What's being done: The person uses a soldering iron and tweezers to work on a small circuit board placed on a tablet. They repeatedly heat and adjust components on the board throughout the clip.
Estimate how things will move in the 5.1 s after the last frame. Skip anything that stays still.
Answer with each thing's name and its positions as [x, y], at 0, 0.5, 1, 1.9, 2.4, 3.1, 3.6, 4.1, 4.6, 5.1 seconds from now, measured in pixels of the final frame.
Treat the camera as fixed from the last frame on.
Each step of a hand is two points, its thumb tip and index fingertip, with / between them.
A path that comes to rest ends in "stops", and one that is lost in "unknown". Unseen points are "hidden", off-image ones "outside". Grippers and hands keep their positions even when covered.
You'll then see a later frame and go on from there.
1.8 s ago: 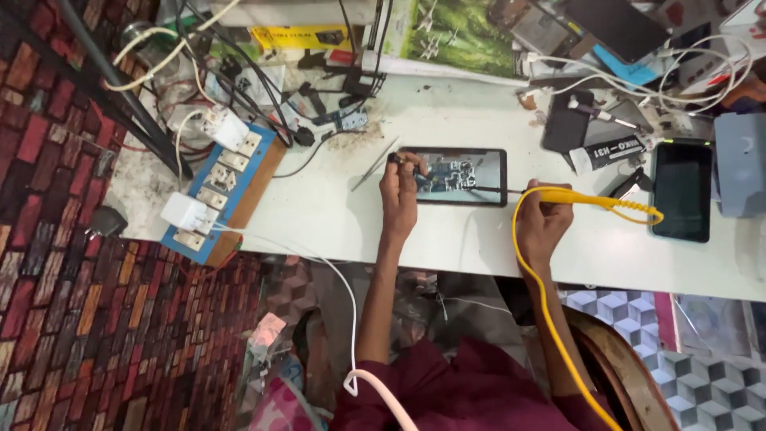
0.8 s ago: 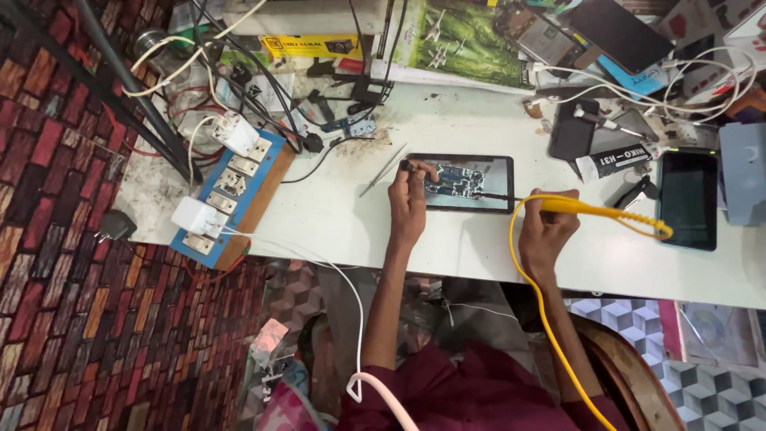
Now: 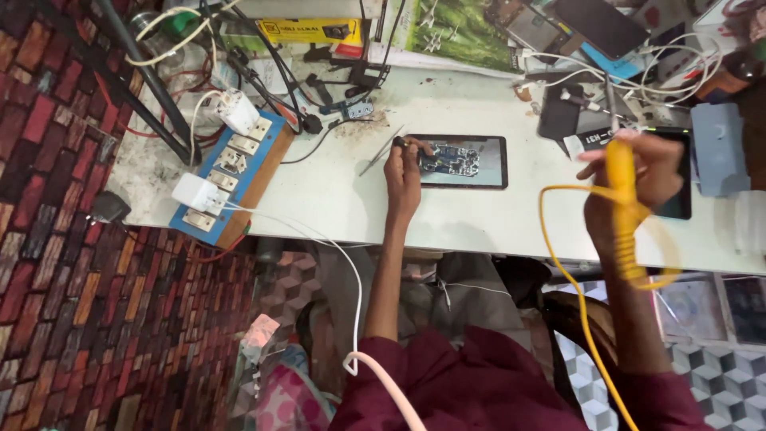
yellow soldering iron: [620, 174] [626, 150] [553, 197] [556, 171] [570, 182] [575, 188] [546, 185] [531, 181] [538, 193] [520, 183]
small yellow and black screwdriver: [405, 145] [464, 165] [503, 191] [466, 248] [511, 310] [520, 313] [544, 352] [544, 314] [509, 278] [373, 151]
small blue circuit board: [451, 160] [431, 178] stops
left hand: [411, 146]/[422, 152] [477, 169]/[491, 171] [527, 205]/[527, 187] [486, 247]/[481, 238] [522, 301]/[511, 296] [573, 300]/[554, 292] [534, 332]/[540, 281] [544, 313]/[539, 275] [525, 285]/[535, 277] [386, 143]/[397, 140]
right hand: [611, 144]/[623, 141] [596, 146]/[598, 137] [548, 179]/[538, 167] [555, 165]/[554, 157] [548, 162]/[567, 173] [563, 153]/[576, 145] [537, 173]/[555, 144] [514, 163]/[533, 150] [519, 184]/[522, 171] [503, 179]/[516, 171]

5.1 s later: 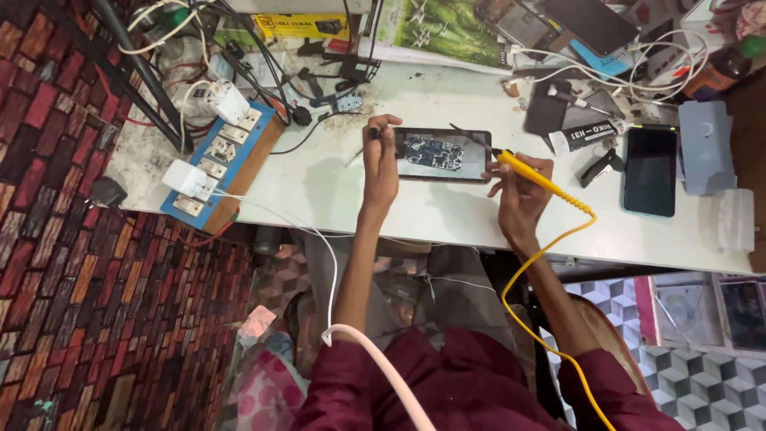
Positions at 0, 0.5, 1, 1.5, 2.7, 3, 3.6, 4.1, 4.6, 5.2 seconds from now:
yellow soldering iron: [522, 169] [529, 151] [540, 142] [544, 126] [601, 144] [604, 151] [619, 142] [592, 123] [569, 148] [560, 155]
small yellow and black screwdriver: [378, 135] [383, 143] [384, 140] [388, 142] [525, 288] [547, 288] [521, 265] [572, 328] [378, 143] [388, 149]
left hand: [391, 127]/[402, 125] [395, 136]/[400, 135] [394, 134]/[400, 134] [396, 131]/[405, 133] [526, 276]/[583, 271] [554, 288]/[588, 286] [519, 271]/[532, 269] [569, 320]/[592, 308] [368, 131]/[386, 123] [380, 141]/[397, 142]
right hand: [505, 165]/[518, 158] [520, 147]/[531, 144] [539, 139]/[534, 139] [540, 123]/[528, 132] [581, 136]/[581, 146] [581, 141]/[588, 157] [645, 135]/[618, 144] [587, 117]/[582, 124] [566, 138]/[555, 137] [550, 143]/[544, 153]

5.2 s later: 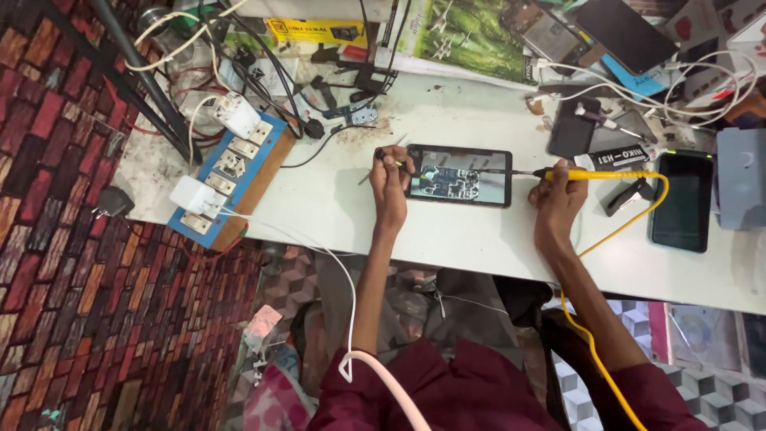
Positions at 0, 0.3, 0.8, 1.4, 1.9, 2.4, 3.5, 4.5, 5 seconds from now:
yellow soldering iron: [574, 175] [571, 175] [565, 175] [567, 173] [561, 168] [562, 169] [560, 169] [559, 167] [567, 166]
right hand: [564, 162]/[558, 171] [559, 163]/[556, 171] [553, 165]/[551, 172] [555, 162]/[551, 170] [548, 160]/[543, 167] [549, 160]/[543, 168] [544, 162]/[549, 166] [540, 159]/[545, 164] [552, 156]/[553, 162]

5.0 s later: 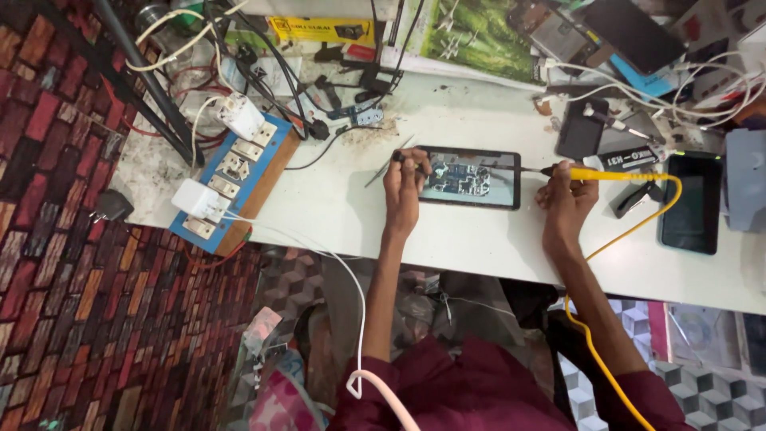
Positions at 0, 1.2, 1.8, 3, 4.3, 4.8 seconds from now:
right hand: [565, 163]/[564, 169] [553, 163]/[556, 168] [553, 165]/[557, 169] [549, 164]/[553, 168] [561, 164]/[562, 170] [553, 166]/[557, 171]

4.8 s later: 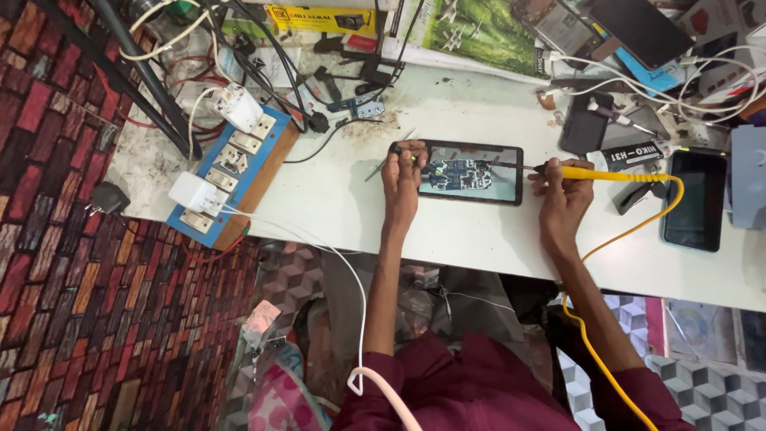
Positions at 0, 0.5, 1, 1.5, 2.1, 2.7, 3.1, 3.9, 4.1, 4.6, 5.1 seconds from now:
yellow soldering iron: [572, 172] [572, 173] [570, 171] [574, 170] [580, 152] [595, 179] [600, 182] [600, 185] [597, 188] [596, 194] [602, 196]
small yellow and black screwdriver: [412, 157] [411, 156] [411, 158] [412, 158] [407, 155] [406, 156] [407, 156] [423, 158] [425, 163] [428, 163] [419, 162]
small blue circuit board: [461, 175] [459, 175] [459, 174] [457, 171] [456, 169] [459, 172] [458, 173] [473, 178] [475, 180] [472, 188] [471, 185]
left hand: [406, 149]/[422, 149] [406, 150]/[423, 149] [407, 149]/[422, 148] [408, 152]/[422, 150] [402, 145]/[416, 145] [405, 146]/[419, 145] [403, 145]/[419, 146] [420, 153]/[434, 155] [422, 152]/[434, 158] [420, 154]/[434, 160] [411, 155]/[425, 159]
right hand: [554, 162]/[558, 166] [551, 162]/[558, 164] [550, 161]/[556, 163] [551, 161]/[548, 163] [555, 149]/[556, 155] [574, 171]/[576, 159] [584, 169]/[583, 169] [582, 171]/[576, 177] [578, 175]/[574, 181] [577, 181]/[574, 189] [584, 184]/[582, 189]

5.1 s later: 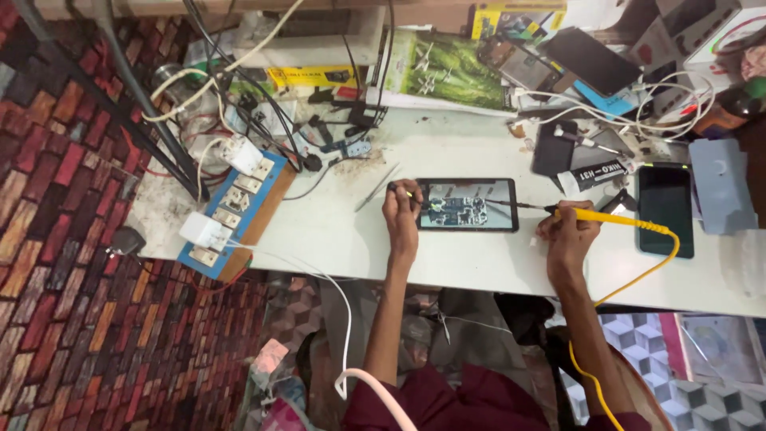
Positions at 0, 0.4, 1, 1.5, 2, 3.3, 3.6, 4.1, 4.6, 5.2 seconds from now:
left hand: [399, 188]/[414, 191] [401, 189]/[414, 193] [402, 187]/[416, 189] [406, 189]/[420, 189] [410, 187]/[424, 189] [400, 191]/[416, 194] [402, 191]/[418, 195] [406, 193]/[420, 197] [415, 194]/[426, 200] [414, 193]/[426, 197]

